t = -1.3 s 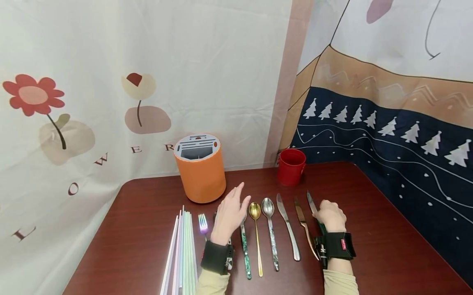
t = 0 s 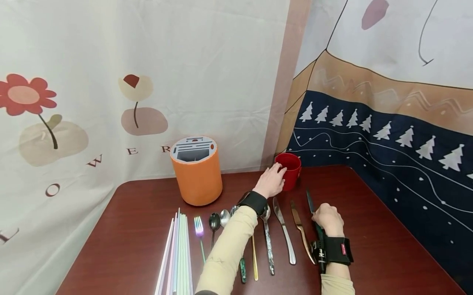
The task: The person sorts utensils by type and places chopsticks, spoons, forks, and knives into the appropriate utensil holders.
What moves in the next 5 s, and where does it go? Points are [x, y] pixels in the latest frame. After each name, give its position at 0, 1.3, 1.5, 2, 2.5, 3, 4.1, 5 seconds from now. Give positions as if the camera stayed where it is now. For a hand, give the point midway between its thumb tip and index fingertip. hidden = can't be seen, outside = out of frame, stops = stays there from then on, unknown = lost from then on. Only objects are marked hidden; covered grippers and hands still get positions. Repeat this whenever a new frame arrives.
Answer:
green-handled knife: [314, 218] [307, 154] [306, 155] [302, 158] [296, 161] [296, 163] [300, 166] [300, 166]
right hand: [319, 219] [305, 155] [304, 157] [301, 159] [296, 166] [298, 166] [306, 186] [300, 228]

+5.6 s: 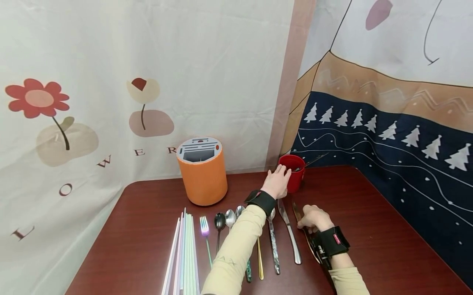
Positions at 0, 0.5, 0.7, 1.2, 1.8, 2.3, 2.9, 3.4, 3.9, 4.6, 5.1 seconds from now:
gold knife: [305, 231] [306, 224] [309, 221] [313, 212] [313, 202] [319, 187] [330, 173] [328, 169] [311, 164] [308, 164] [305, 165]
right hand: [305, 227] [309, 225] [311, 220] [315, 209] [316, 194] [324, 182] [331, 173] [330, 168] [315, 161] [307, 165] [304, 168]

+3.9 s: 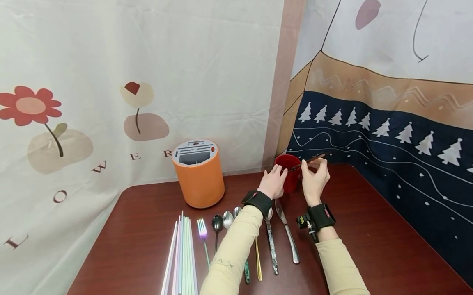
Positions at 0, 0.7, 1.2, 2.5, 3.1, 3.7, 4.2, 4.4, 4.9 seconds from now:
right hand: [311, 160] [303, 164] [299, 167] [298, 169] [302, 175] [291, 211] [284, 226] stops

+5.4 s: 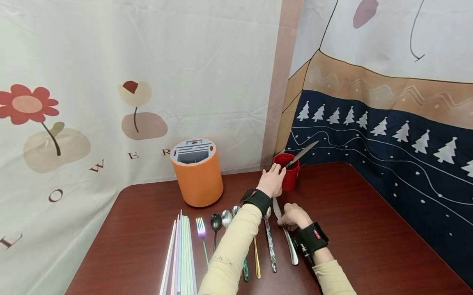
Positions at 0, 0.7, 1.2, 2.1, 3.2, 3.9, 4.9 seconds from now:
silver knife: [285, 229] [290, 228] [297, 225] [301, 208] [308, 182] [319, 172] [314, 168]
right hand: [284, 224] [290, 225] [298, 221] [304, 208] [309, 185] [319, 173] [312, 168]

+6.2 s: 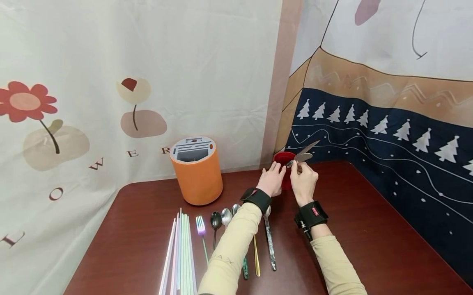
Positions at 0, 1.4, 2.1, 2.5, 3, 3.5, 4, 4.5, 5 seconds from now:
left hand: [285, 177] [286, 177] [285, 178] [285, 177] [270, 179] [195, 210] [169, 241] [170, 252] [166, 253]
right hand: [296, 163] [292, 168] [287, 179] [287, 184] [284, 182] [274, 184] [250, 176] [209, 162] [206, 162]

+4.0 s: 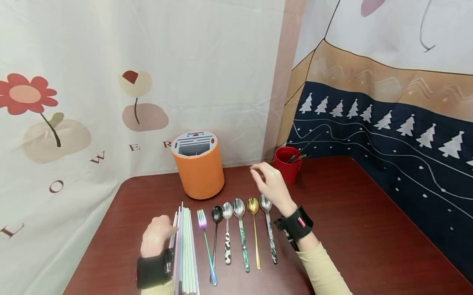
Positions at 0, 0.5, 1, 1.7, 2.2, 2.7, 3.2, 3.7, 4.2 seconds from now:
pair of pale pink chopsticks: [172, 241] [172, 243] [171, 245] [174, 244] [165, 242] [150, 234] [146, 218] [145, 208] [148, 207]
left hand: [171, 233] [172, 244] [168, 245] [169, 247] [164, 241] [149, 230] [143, 212] [144, 204] [146, 205]
right hand: [251, 170] [210, 156] [207, 156] unknown

